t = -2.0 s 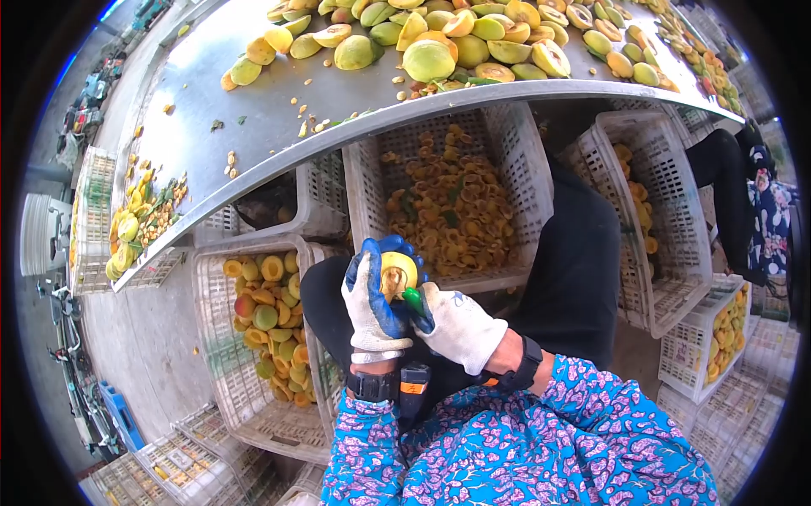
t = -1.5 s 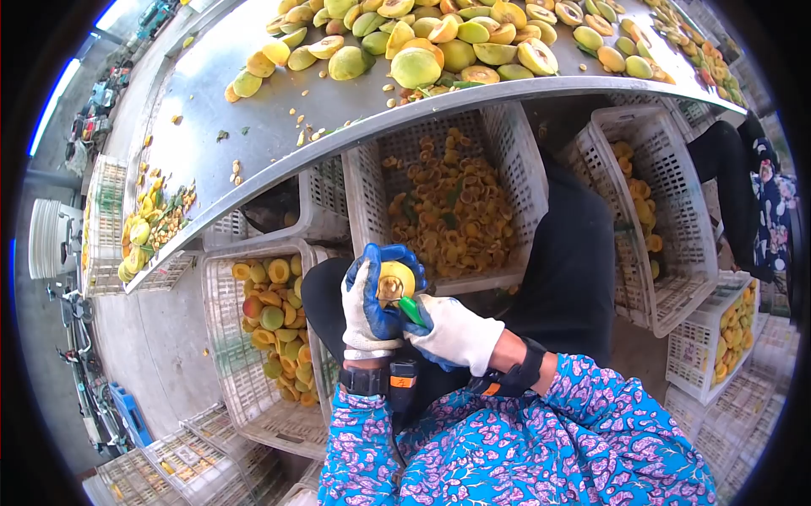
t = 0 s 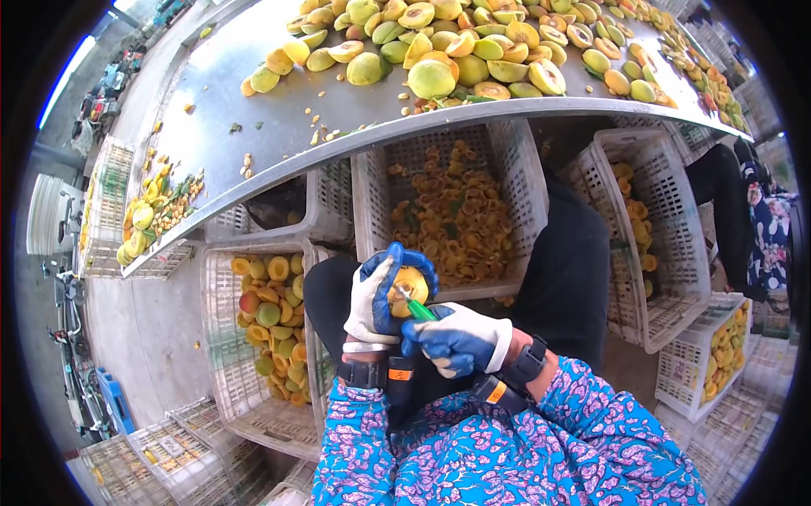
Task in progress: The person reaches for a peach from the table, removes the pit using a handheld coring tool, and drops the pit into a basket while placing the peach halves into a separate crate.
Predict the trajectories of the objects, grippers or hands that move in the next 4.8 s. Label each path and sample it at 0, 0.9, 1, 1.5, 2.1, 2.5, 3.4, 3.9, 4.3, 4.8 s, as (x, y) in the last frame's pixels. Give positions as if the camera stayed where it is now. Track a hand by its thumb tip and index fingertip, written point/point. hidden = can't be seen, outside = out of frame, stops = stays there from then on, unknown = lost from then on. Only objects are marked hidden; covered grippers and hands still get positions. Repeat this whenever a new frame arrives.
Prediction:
green-handled coring tool: (419, 310) (427, 312) (429, 313) (442, 302) (469, 256) (486, 264) (475, 243) (457, 274) (443, 299) (449, 297)
yellow peach half: (407, 290) (415, 290) (419, 294) (427, 295) (330, 290) hidden hidden hidden hidden hidden
green-skinned peach half: (431, 78) (431, 78) (431, 78) (431, 78) (431, 78) (431, 78) (408, 249) (434, 286) (439, 278) (441, 276)
left hand: (396, 249)/(423, 264) (411, 251)/(431, 266) (418, 256)/(433, 269) (432, 255)/(441, 266) (291, 254)/(325, 245) (313, 168)/(295, 145) (381, 230)/(393, 211) (413, 301)/(390, 266) (272, 338)/(270, 325) (309, 341)/(300, 346)
right hand: (413, 328)/(410, 347) (417, 328)/(426, 343) (422, 332)/(432, 344) (455, 321)/(466, 321) (473, 265)/(481, 263) (483, 272)/(495, 273) (462, 254)/(458, 265) (451, 309)/(442, 290) (440, 274)/(413, 286) (446, 267)/(418, 281)

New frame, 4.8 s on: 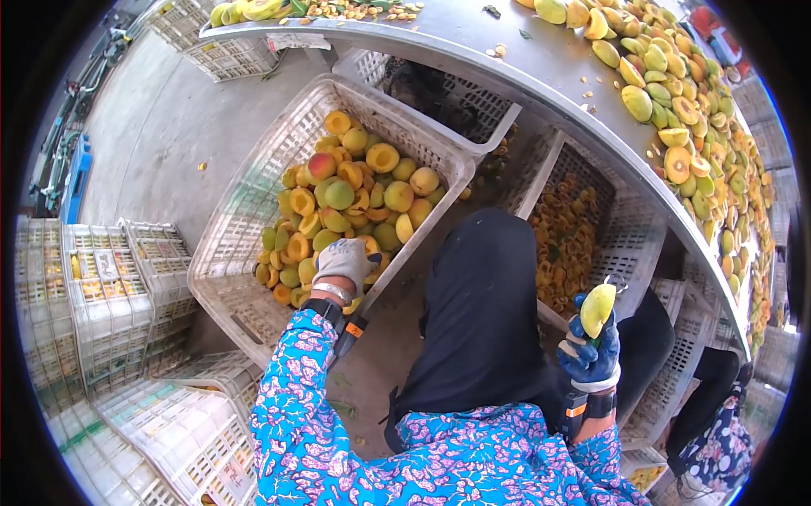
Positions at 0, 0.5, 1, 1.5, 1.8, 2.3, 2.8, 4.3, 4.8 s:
green-handled coring tool: (598, 331) (594, 324) (590, 317) (594, 317) (590, 313) (602, 311) (644, 324) (552, 325) (553, 329)
green-skinned peach half: (597, 309) (589, 303) (581, 304) (581, 309) (575, 307) (582, 309) (610, 316) (563, 304) (563, 308)
left hand: (382, 259)/(361, 256) (378, 264)/(359, 251) (374, 260)/(365, 251) (377, 257)/(365, 231) (381, 252)/(373, 229) (309, 282)/(310, 261) (621, 289)/(623, 281) (585, 277)/(585, 284) (588, 278)/(588, 291)
right hand: (612, 308)/(580, 299) (606, 306)/(576, 296) (596, 306)/(576, 303) (596, 313)/(578, 307) (591, 314)/(575, 305) (601, 313)/(582, 310) (636, 327)/(618, 320) (546, 338)/(549, 333) (546, 340)/(539, 337)

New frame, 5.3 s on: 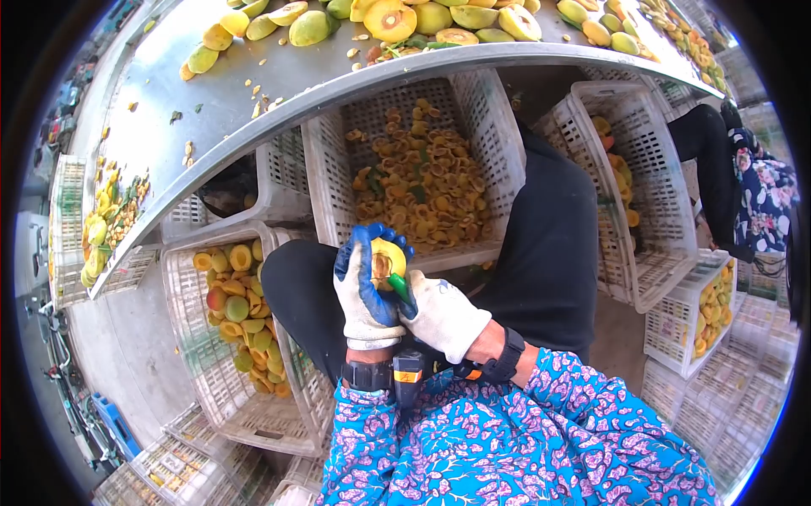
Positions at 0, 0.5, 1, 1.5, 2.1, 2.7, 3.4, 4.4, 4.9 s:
green-handled coring tool: (398, 285) (414, 293) (420, 301) (422, 301) (427, 307) (416, 301) (427, 306) (451, 217) (452, 232)
green-skinned peach half: (387, 263) (404, 272) (413, 282) (407, 282) (415, 287) (409, 278) (416, 288) (385, 239) hidden
left hand: (362, 237)/(377, 232) (391, 239)/(401, 239) (400, 236)/(424, 255) (389, 239)/(417, 253) (412, 239)/(430, 259) (391, 232)/(416, 247) (414, 240)/(436, 261) (341, 212)/(376, 201) (180, 232)/(159, 215)
right hand: (398, 304)/(409, 295) (406, 314)/(412, 324) (420, 310)/(416, 334) (414, 322)/(422, 335) (422, 328)/(428, 338) (409, 321)/(416, 333) (424, 332)/(437, 341) (446, 233)/(460, 227) (450, 245)/(463, 241)

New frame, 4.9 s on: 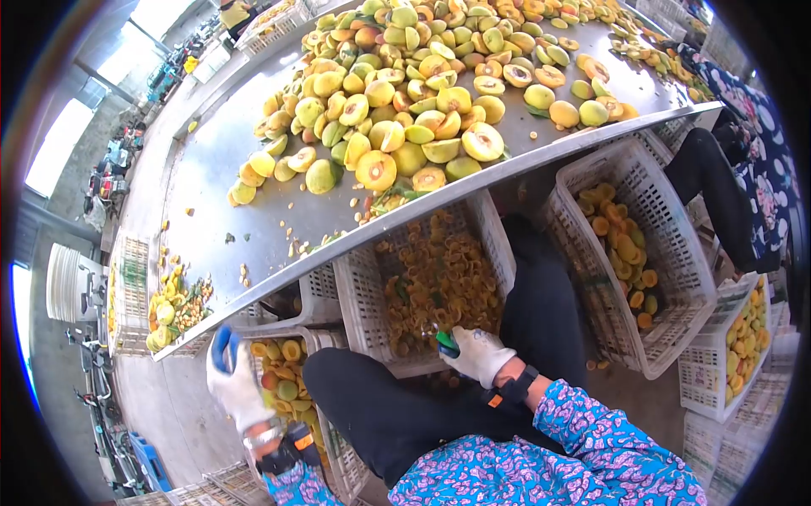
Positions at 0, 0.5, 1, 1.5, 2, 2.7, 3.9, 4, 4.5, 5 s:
green-handled coring tool: (445, 340) (445, 335) (453, 326) (399, 353) (374, 373) (389, 376) (383, 386) (385, 392) (394, 391) (394, 387)
orange-yellow peach half: (376, 170) (378, 165) (380, 166) (347, 340) (354, 357) (377, 358) (373, 370) (377, 372) (385, 373) (387, 367)
left hand: (244, 342)/(229, 329) (391, 169)/(361, 141) (387, 166)/(368, 153) (307, 329)/(331, 310) (313, 344)/(341, 333) (356, 336)/(372, 340) (352, 343)/(376, 346) (358, 345)/(378, 349) (371, 342)/(388, 350) (372, 340)/(387, 346)
right hand: (442, 351)/(456, 346) (444, 347)/(457, 342) (445, 338)/(461, 334) (392, 371)/(404, 365) (373, 385)/(384, 372) (379, 393)/(384, 390) (379, 404)/(381, 411) (379, 406)/(382, 411) (386, 408)/(394, 413) (386, 406)/(395, 411)

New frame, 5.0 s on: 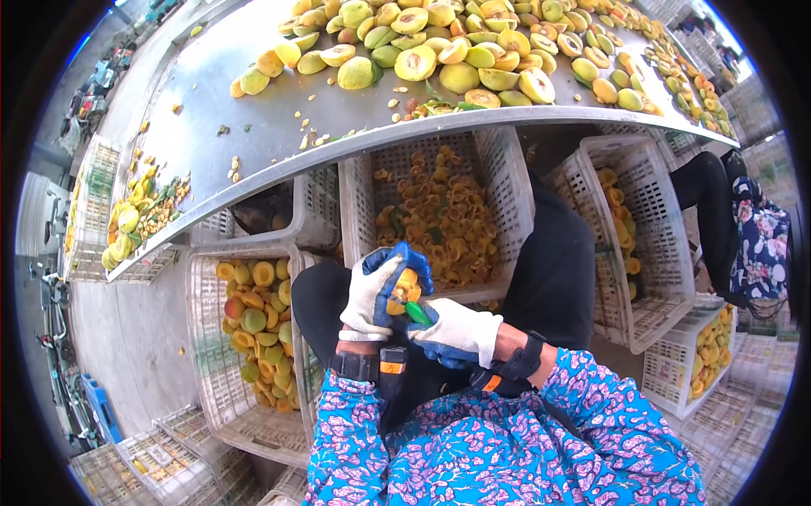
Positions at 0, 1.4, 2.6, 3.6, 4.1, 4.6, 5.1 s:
green-handled coring tool: (416, 312) (455, 272) (435, 276) (472, 229) (464, 273) (419, 287) (389, 304)
orange-yellow peach half: (404, 290) (282, 300) hidden hidden hidden hidden hidden
peach pit with yellow flesh: hidden (441, 260) (417, 265) (456, 204) (446, 253) hidden hidden
orange peach half: (237, 89) (237, 89) (237, 89) (217, 136) (340, 264) (359, 271) (366, 280)
yellow-green peach half: (253, 81) (253, 81) (267, 100) (277, 111) stops
yellow peach half: hidden hidden (334, 112) (354, 123) stops
left hand: (401, 251)/(414, 262) (245, 271)/(268, 264) (334, 70)/(329, 56) (204, 110)/(238, 99) (302, 237)/(335, 216) (326, 241)/(359, 226) (339, 245)/(370, 237)
right hand: (404, 334)/(412, 342) (456, 286)/(467, 280) (432, 282)/(439, 273) (464, 240)/(477, 240) (462, 288)/(479, 284) (411, 308)/(431, 294) (386, 320)/(403, 308)

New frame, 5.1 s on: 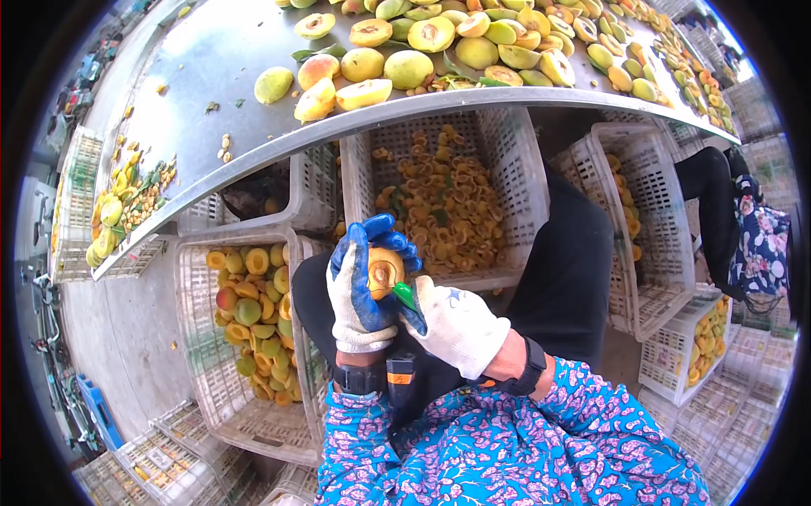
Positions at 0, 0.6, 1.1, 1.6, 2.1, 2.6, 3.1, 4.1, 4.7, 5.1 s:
green-handled coring tool: (405, 296) (417, 303) (431, 302) (437, 298) (484, 240) (477, 268) (471, 273) (394, 302) (416, 307) (423, 309)
orange peach half: (384, 272) (399, 276) (416, 283) (422, 281) (412, 249) hidden hidden hidden hidden hidden
yellow-green peach half: (274, 85) (274, 85) (274, 85) (274, 85) (274, 85) (274, 85) (273, 79) (368, 282) (393, 286) (400, 286)
left hand: (353, 232)/(386, 222) (375, 234)/(407, 237) (422, 228)/(443, 256) (423, 222)/(446, 253) (401, 206)/(415, 208) (223, 208)/(200, 189) (282, 84)/(269, 68) (325, 252)/(366, 235) (382, 237)/(409, 252) (385, 237)/(412, 257)
right hand: (403, 314)/(420, 300) (407, 318)/(413, 335) (433, 313)/(429, 346) (437, 310)/(438, 342) (478, 256)/(475, 272) (471, 284)/(477, 289) (467, 285)/(477, 281) (392, 324)/(408, 308) (402, 332)/(409, 343) (410, 336)/(416, 342)

